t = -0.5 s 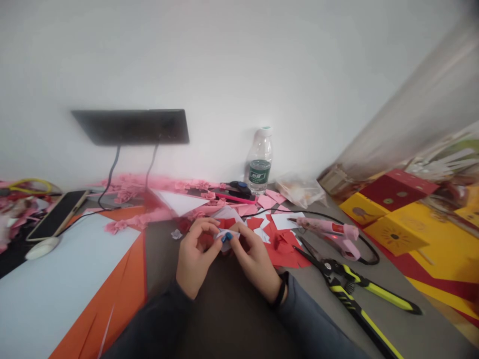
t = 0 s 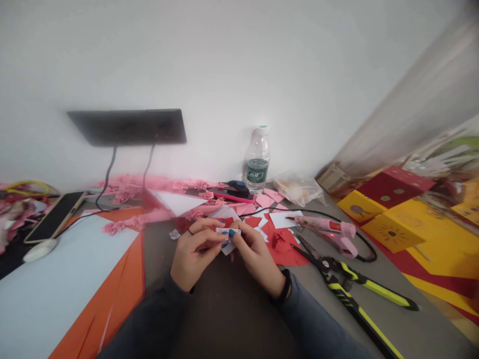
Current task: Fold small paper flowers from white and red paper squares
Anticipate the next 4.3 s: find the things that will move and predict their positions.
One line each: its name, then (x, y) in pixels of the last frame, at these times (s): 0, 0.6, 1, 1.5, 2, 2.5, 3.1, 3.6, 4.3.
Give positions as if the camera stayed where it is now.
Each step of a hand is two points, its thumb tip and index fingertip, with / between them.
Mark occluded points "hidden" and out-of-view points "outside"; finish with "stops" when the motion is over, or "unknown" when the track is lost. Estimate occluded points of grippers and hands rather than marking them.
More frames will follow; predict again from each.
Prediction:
left hand: (222, 240)/(229, 242) (228, 240)/(219, 232) (227, 241)/(213, 238) (226, 244)/(212, 237) (232, 244)/(228, 244) (229, 244)/(220, 249) (233, 249)/(232, 244) (234, 250)/(233, 247) (226, 237)/(223, 235)
right hand: (229, 228)/(232, 243) (226, 231)/(227, 245) (227, 229)/(229, 238) (220, 237)/(228, 242) (227, 236)/(235, 243) (225, 235)/(228, 236) (224, 237)/(226, 242) (232, 240)/(224, 248) (230, 231)/(229, 233)

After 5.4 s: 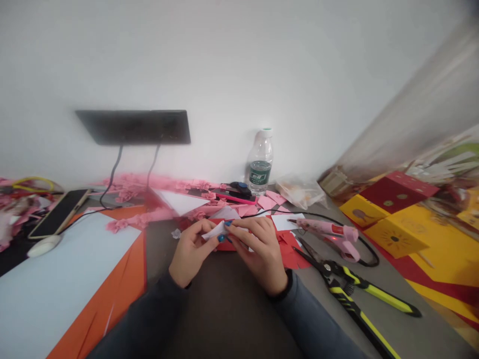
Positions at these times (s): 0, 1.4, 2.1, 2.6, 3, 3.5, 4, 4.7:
small white folded paper flower: (216, 231) (222, 240) (224, 237) (223, 238) (226, 236) (228, 236) (228, 239) (230, 246)
left hand: (224, 234)/(214, 243) (230, 242)/(220, 238) (218, 226)/(219, 232) (218, 226)/(216, 230) (219, 230)/(224, 233) (226, 237)/(227, 238) (228, 239)/(232, 241) (226, 244)/(231, 247)
right hand: (232, 235)/(223, 230) (227, 238)/(230, 242) (231, 233)/(234, 238) (231, 234)/(233, 239) (232, 231)/(234, 237) (231, 232)/(234, 236) (231, 233)/(234, 237) (235, 227)/(237, 239)

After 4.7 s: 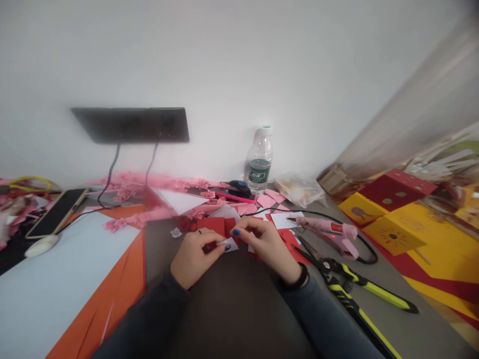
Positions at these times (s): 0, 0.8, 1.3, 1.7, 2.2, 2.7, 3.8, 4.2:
small white folded paper flower: (229, 244) (235, 260) (227, 240) (223, 235) (223, 238) (230, 246) (222, 246) (222, 239)
left hand: (225, 243)/(230, 246) (236, 258)/(234, 265) (226, 241)/(227, 245) (224, 236)/(224, 236) (223, 237)/(214, 238) (226, 245)/(223, 251) (219, 236)/(212, 253) (222, 237)/(217, 253)
right hand: (235, 226)/(236, 238) (247, 220)/(251, 244) (227, 243)/(220, 236) (227, 237)/(220, 230) (230, 235)/(225, 238) (228, 237)/(237, 245) (226, 237)/(232, 243) (223, 241)/(227, 252)

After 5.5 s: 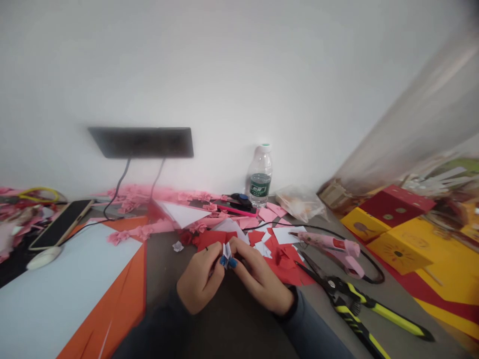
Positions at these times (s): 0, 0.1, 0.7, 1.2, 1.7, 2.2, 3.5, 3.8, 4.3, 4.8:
left hand: (223, 258)/(224, 269) (221, 259)/(222, 270) (220, 254)/(219, 266) (219, 255)/(218, 265) (218, 256)/(219, 267) (223, 249)/(226, 252) (226, 250)/(215, 245) (225, 251)/(213, 240) (219, 243)/(215, 243) (222, 245)/(220, 247)
right hand: (230, 258)/(232, 267) (229, 259)/(232, 269) (229, 254)/(229, 257) (231, 254)/(231, 251) (228, 250)/(229, 250) (230, 248)/(230, 249) (227, 251)/(228, 250) (226, 252)/(231, 255) (230, 247)/(232, 248) (228, 247)/(230, 247)

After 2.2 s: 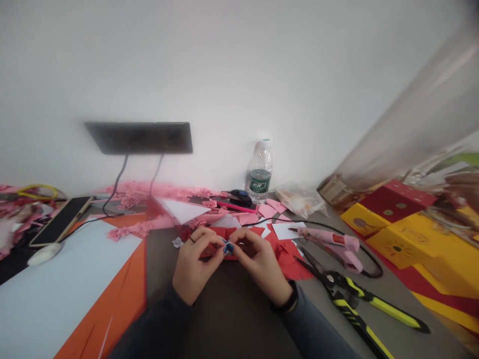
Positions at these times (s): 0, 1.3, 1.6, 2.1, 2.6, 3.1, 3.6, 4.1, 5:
left hand: (222, 245)/(225, 248) (225, 246)/(215, 241) (225, 246)/(212, 236) (218, 239)/(214, 239) (221, 241)/(219, 243) (224, 244)/(217, 238) (221, 237)/(220, 236) (225, 246)/(218, 236) (223, 242)/(223, 240)

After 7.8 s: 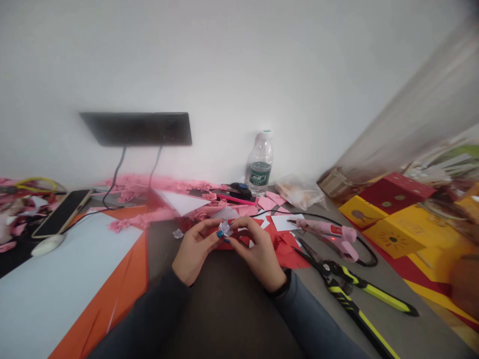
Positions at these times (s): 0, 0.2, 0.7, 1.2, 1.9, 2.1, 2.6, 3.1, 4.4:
small white folded paper flower: (225, 229) (226, 228) (226, 232) (224, 232) (223, 237) (222, 238) (225, 232) (222, 248) (214, 229)
left hand: (223, 230)/(222, 220) (224, 232)/(222, 219) (226, 235)/(223, 225) (225, 232)/(225, 226) (225, 230)/(226, 247) (223, 230)/(228, 241) (224, 231)/(228, 223) (228, 243)/(222, 258) (219, 231)/(216, 223)
right hand: (228, 235)/(231, 232) (232, 229)/(234, 229) (230, 231)/(232, 232) (231, 233)/(230, 236) (227, 239)/(224, 247) (228, 239)/(225, 246) (235, 231)/(234, 235) (227, 246)/(225, 255) (234, 228)/(235, 229)

